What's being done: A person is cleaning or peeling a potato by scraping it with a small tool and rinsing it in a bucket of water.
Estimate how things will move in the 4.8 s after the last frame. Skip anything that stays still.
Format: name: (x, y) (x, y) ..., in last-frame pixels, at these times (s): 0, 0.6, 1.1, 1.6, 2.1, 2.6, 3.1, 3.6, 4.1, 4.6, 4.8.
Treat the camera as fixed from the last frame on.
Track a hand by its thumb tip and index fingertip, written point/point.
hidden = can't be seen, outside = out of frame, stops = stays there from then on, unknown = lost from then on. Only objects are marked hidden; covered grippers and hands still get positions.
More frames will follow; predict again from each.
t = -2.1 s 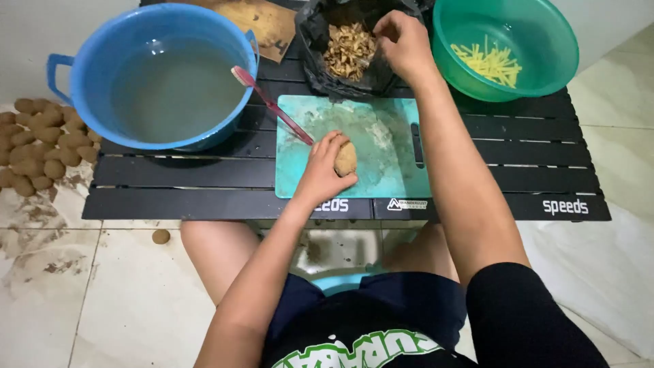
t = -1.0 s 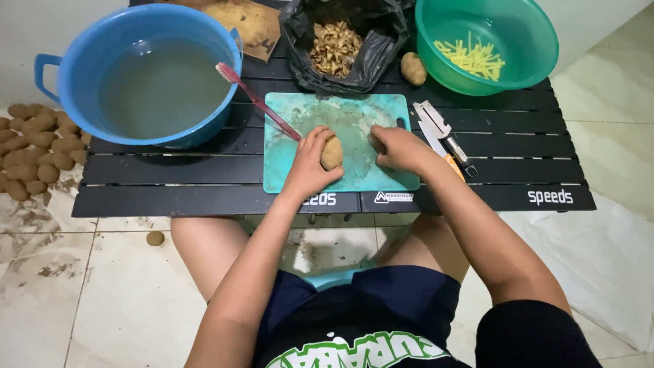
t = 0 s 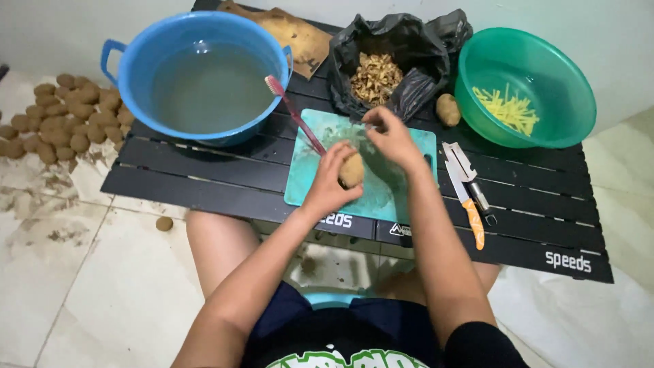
oval brown potato: (350, 170) (203, 76) (223, 114) (234, 101) (242, 111) (232, 122) (221, 95) (215, 86) (213, 81) (211, 76) (216, 88)
left hand: (360, 186)/(357, 151) (214, 83)/(205, 57) (238, 131)/(229, 94) (248, 110)/(239, 100) (251, 123)/(240, 98) (255, 118)/(244, 118) (236, 78)/(224, 84) (222, 80)/(221, 72) (204, 48)/(217, 58) (231, 77)/(217, 71) (212, 53)/(220, 77)
right hand: (368, 130)/(364, 122) (318, 136)/(316, 130) (310, 144)/(320, 123) (306, 148)/(317, 128) (300, 158)/(316, 130) stops

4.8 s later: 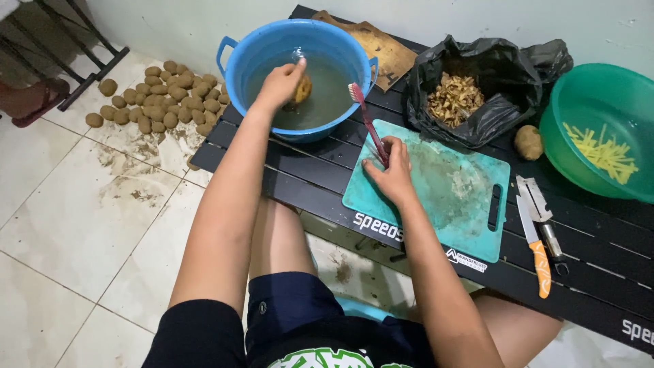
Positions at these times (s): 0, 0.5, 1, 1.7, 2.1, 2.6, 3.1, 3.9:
oval brown potato: (300, 89) (312, 95) (307, 113) (289, 79) (288, 79) (293, 83) (293, 83) (287, 80)
dark pink toothbrush: (368, 123) (366, 123) (366, 122) (331, 94) (308, 109) (310, 116) (308, 105) (305, 112)
left hand: (305, 58)/(305, 80) (313, 114)/(320, 81) (329, 104)/(318, 106) (280, 58)/(293, 64) (276, 62)/(288, 64) (281, 65)/(290, 67) (280, 65)/(290, 69) (272, 62)/(277, 70)
right hand: (365, 161)/(381, 144) (363, 165)/(381, 142) (362, 158)/(381, 138) (342, 125)/(343, 116) (321, 142)/(318, 124) (320, 148)/(315, 133) (320, 136)/(314, 123) (316, 139)/(310, 124)

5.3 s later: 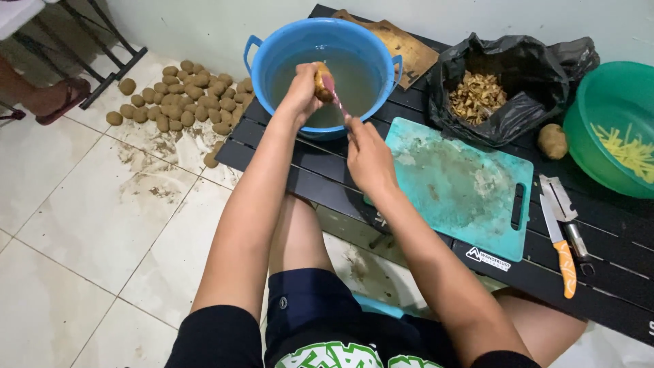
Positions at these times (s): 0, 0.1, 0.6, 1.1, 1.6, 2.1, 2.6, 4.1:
oval brown potato: (322, 82) (326, 85) (318, 74) (333, 110) (333, 111) (332, 110) (322, 86) (325, 76)
dark pink toothbrush: (342, 109) (344, 100) (360, 118) (364, 103) (351, 94) (368, 70) (369, 104) (349, 99)
left hand: (313, 64)/(320, 69) (319, 64)/(333, 75) (306, 54)/(311, 56) (351, 120)/(338, 106) (350, 103)/(332, 100) (342, 98)/(343, 94) (319, 69)/(320, 76) (324, 55)/(322, 62)
right hand: (351, 135)/(345, 121) (352, 125)/(347, 117) (370, 143)/(366, 132) (371, 126)/(368, 113) (361, 100)/(356, 102) (378, 78)/(374, 75) (378, 127)/(375, 115) (359, 131)/(352, 115)

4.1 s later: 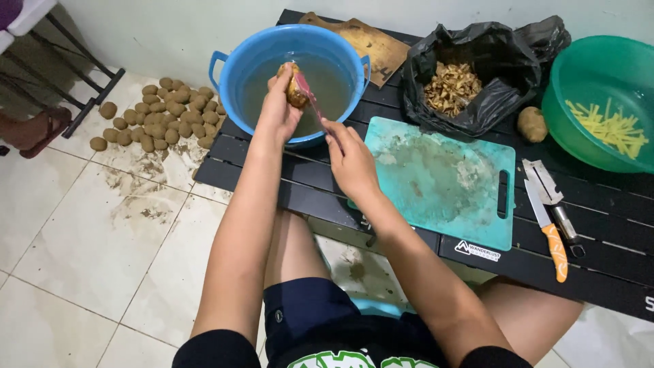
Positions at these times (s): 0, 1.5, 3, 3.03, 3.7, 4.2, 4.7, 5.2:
oval brown potato: (293, 86) (288, 80) (290, 76) (291, 76) (289, 78) (290, 101) (296, 87) (304, 93)
dark pink toothbrush: (317, 107) (316, 117) (338, 120) (341, 117) (332, 106) (327, 99) (351, 87) (340, 99)
left hand: (288, 66)/(289, 71) (285, 66)/(276, 67) (281, 63)/(277, 58) (280, 62)/(280, 58) (271, 57)/(288, 56) (301, 112)/(286, 95) (293, 66)/(300, 73) (293, 66)/(309, 79)
right hand: (331, 139)/(322, 123) (319, 141)/(314, 130) (344, 141)/(341, 131) (348, 138)/(345, 128) (339, 108)/(336, 112) (336, 99)/(335, 96) (365, 94)/(362, 98) (354, 118)/(350, 109)

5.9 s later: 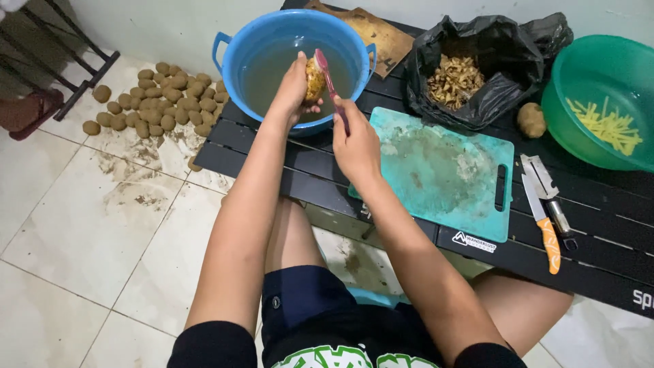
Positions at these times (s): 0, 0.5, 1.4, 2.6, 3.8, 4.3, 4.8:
oval brown potato: (313, 80) (304, 76) (300, 71) (297, 77) (299, 74) (302, 75) (292, 71)
dark pink toothbrush: (332, 91) (329, 114) (326, 107) (326, 104) (325, 104) (325, 98) (330, 109)
left hand: (302, 52)/(315, 63) (288, 51)/(307, 66) (285, 49)/(308, 60) (277, 61)/(295, 72) (278, 56)/(277, 69) (284, 59)/(288, 67) (269, 57)/(262, 75)
right hand: (338, 117)/(334, 101) (337, 139)/(332, 127) (335, 131)/(330, 117) (331, 128)/(327, 112) (325, 129)/(325, 116) (326, 123)/(323, 109) (331, 135)/(331, 119)

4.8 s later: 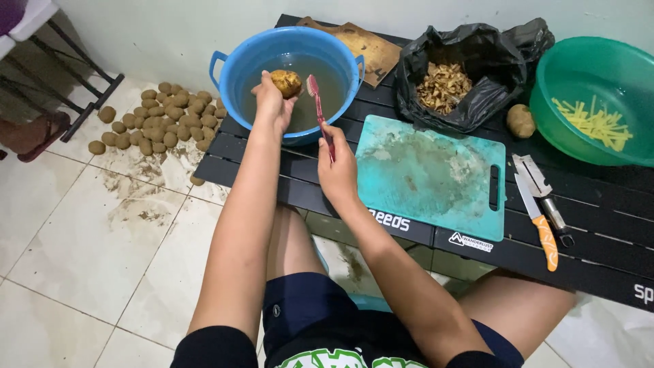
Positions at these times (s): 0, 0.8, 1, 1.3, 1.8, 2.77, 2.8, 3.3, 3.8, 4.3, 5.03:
oval brown potato: (285, 84) (288, 83) (290, 84) (292, 91) (298, 101) (288, 91) (289, 88) (287, 84) (291, 88) (292, 89) (296, 90)
dark pink toothbrush: (321, 117) (318, 119) (321, 120) (330, 98) (330, 94) (334, 110) (333, 108) (310, 116) (307, 100) (316, 107) (332, 109)
left hand: (263, 71)/(257, 88) (265, 66)/(270, 76) (269, 63)/(272, 76) (295, 75)/(286, 73) (314, 100)/(298, 95) (283, 67)/(286, 74) (284, 66)/(285, 72) (274, 64)/(289, 75) (279, 67)/(294, 79) (281, 65)/(293, 77) (286, 69)/(290, 73)
right hand: (323, 141)/(322, 126) (320, 142)/(318, 130) (324, 143)/(323, 131) (334, 111)/(332, 105) (338, 97)/(332, 96) (343, 133)/(343, 123) (341, 130)/(343, 121) (324, 141)/(316, 117) (323, 126)/(314, 104) (332, 131)/(323, 110) (345, 131)/(336, 114)

